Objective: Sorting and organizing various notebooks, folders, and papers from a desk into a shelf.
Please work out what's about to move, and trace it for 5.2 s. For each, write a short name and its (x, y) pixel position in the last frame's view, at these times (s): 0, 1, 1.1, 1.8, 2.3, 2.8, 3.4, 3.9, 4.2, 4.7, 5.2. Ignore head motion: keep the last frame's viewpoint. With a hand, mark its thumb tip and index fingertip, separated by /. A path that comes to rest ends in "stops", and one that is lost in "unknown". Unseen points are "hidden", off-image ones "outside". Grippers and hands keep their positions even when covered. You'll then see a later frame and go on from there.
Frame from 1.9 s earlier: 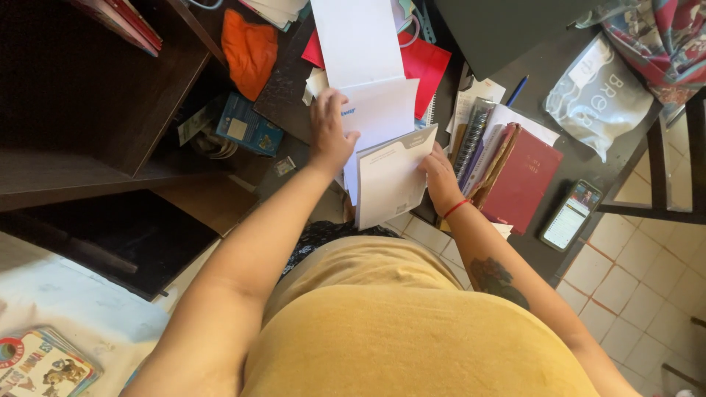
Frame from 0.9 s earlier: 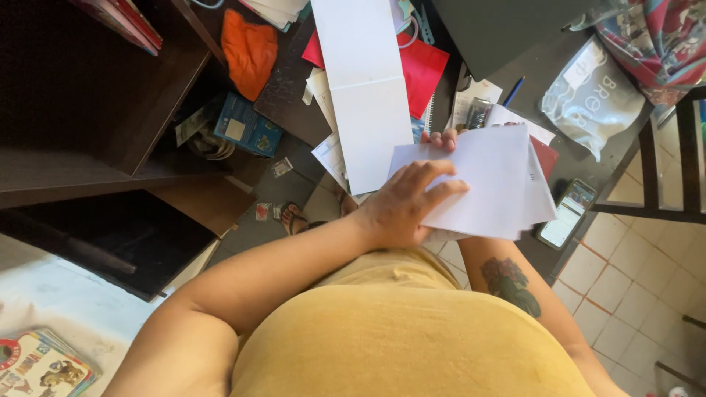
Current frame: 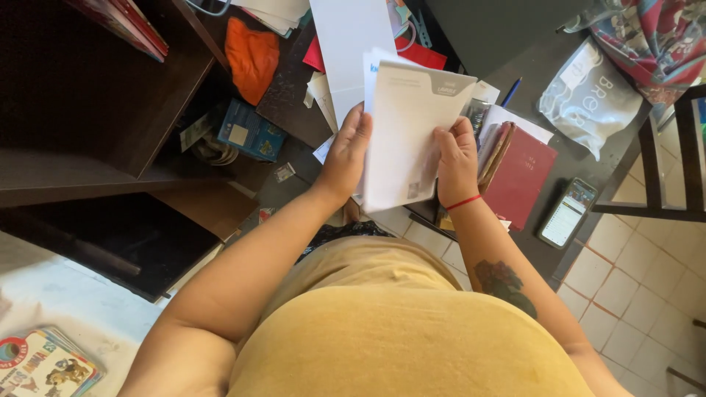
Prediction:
stack of loose white note sheets: (410, 135) (415, 138) (405, 147) (397, 134) (375, 141) (376, 137) (374, 133) hidden hidden hidden hidden
notepad with paint advert cover: (353, 61) (353, 61) (353, 61) (353, 61) (368, 64) (371, 51) (377, 40) (377, 125) (359, 156) outside hidden
left hand: (371, 109)/(382, 97) (386, 129)/(398, 117) (385, 134)/(390, 117) (355, 141)/(343, 126) (335, 105)/(324, 86) (340, 104)/(338, 117) (337, 86)/(344, 63) (344, 128)/(348, 103) (339, 121)/(310, 81) (267, 221)/(245, 180) unknown
right hand: (439, 131)/(441, 122) (421, 135)/(415, 132) (416, 140)/(411, 141) (414, 139)/(424, 119) (394, 142)/(406, 125) (391, 136)/(405, 126) (395, 132)/(404, 126) (414, 115)/(400, 126) (402, 130)/(399, 125) (344, 178)/(331, 150) (332, 178)/(320, 162)

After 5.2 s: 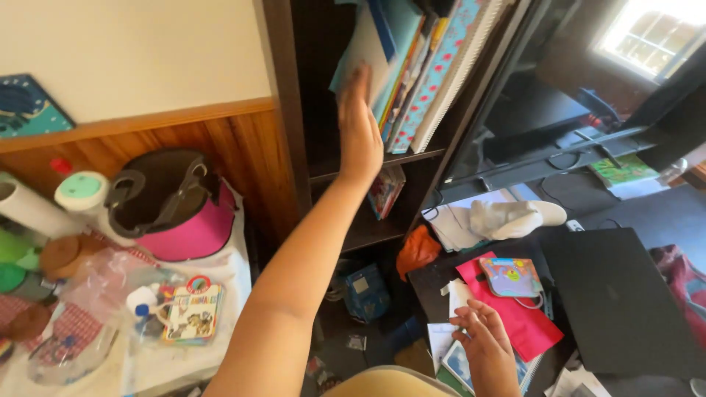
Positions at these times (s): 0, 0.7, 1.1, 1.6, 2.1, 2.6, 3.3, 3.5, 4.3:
blue cloud-pattern spiral notebook: hidden (492, 359) (496, 364) (504, 373) (509, 378) (529, 381) (538, 360) (628, 371) hidden
green notebook: hidden outside outside outside outside (468, 331) (468, 362) (470, 334) (547, 289)
right hand: (475, 315)/(470, 303) (516, 368)/(520, 367) (516, 392)/(531, 391) (521, 392)/outside outside outside/(564, 387) (569, 379)/(578, 375) outside (591, 337)/(575, 307)

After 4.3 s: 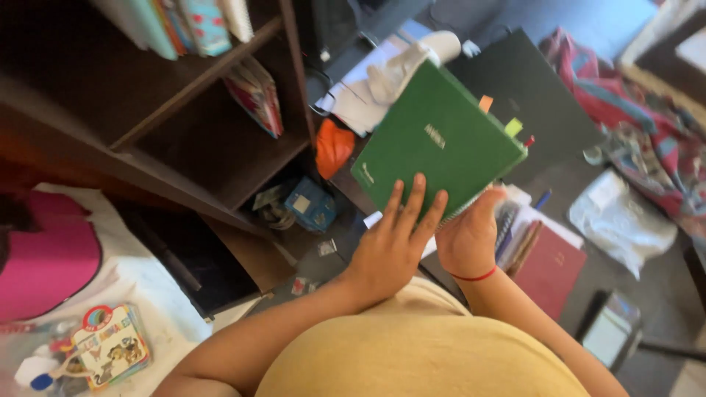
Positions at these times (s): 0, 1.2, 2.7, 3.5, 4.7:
green notebook: (437, 143) outside hidden hidden outside
green and white leaflet: hidden hidden (444, 210) (471, 189) outside
left hand: (431, 228)/(445, 192) outside (423, 227)/(417, 227) (437, 171)/(437, 185) outside
right hand: (481, 179)/(462, 154) outside (453, 238)/(464, 220) (460, 213)/(476, 172) (5, 28)/outside

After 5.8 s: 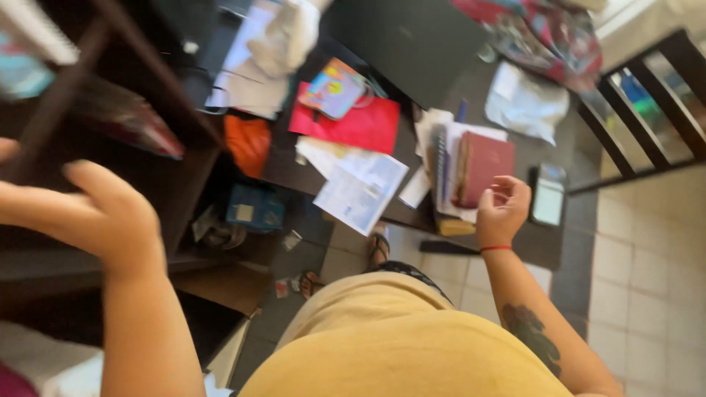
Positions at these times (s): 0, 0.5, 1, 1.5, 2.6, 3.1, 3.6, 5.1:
dark red Bible with white book beneath: (483, 169) (483, 169) (483, 169) (483, 169) (490, 170) (516, 165) (452, 150) (428, 158)
left hand: (110, 178)/(74, 153) (408, 201)/(415, 185) (484, 170)/(496, 156) (490, 185)/(462, 162) (493, 188)/(465, 169) (523, 180)/(489, 174) (476, 156)/(452, 148) (439, 159)/(412, 139)
right hand: (493, 193)/(496, 182) (530, 189)/(571, 191) (525, 182)/(559, 172) (524, 180)/(555, 162) (531, 171)/(516, 169) (552, 156)/(537, 168) (510, 137)/(477, 144) (466, 130)/(435, 132)

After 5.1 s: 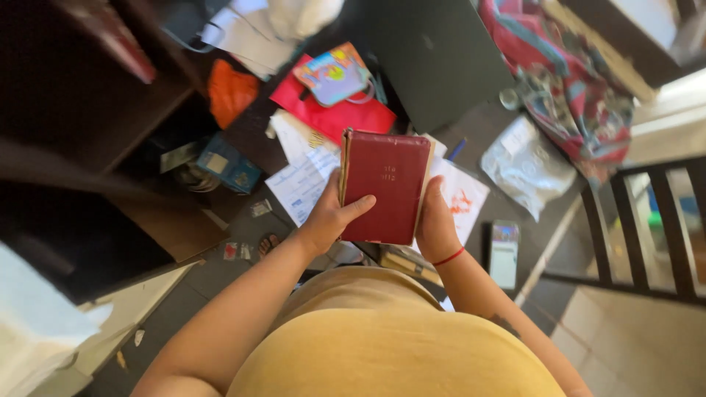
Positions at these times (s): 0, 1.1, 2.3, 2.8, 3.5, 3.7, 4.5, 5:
dark red Bible with white book beneath: (385, 187) hidden outside outside outside stops
purple and orange Gloria notebook: (458, 198) (458, 198) (458, 198) (458, 198) (458, 198) (458, 198) (464, 218) (484, 206)

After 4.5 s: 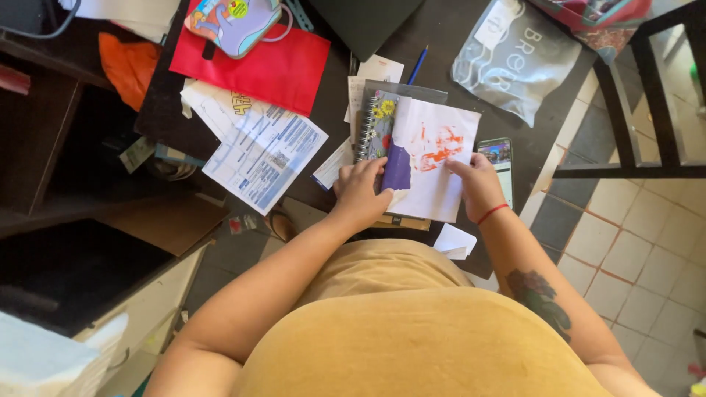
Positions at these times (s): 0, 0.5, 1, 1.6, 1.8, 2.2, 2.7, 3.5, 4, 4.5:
purple and orange Gloria notebook: (430, 160) (436, 157) (423, 158) (439, 172) (451, 178) (470, 160) (426, 156) hidden hidden hidden
grey floral spiral notebook: (378, 130) (378, 130) (366, 148) (395, 155) (410, 143) (314, 137) (287, 131) (295, 147) stops
left hand: (390, 192)/(385, 162) (405, 144)/(410, 126) (356, 163)/(366, 134) (417, 168)/(404, 147) (418, 175)/(410, 151) (289, 150)/(280, 134) (265, 151)/(240, 134) outside unknown
right hand: (443, 159)/(455, 154) (463, 163)/(473, 155) (445, 178)/(440, 169) (454, 166)/(454, 155) (461, 168)/(466, 157) (492, 151)/(489, 148) (454, 135)/(450, 137) outside unknown

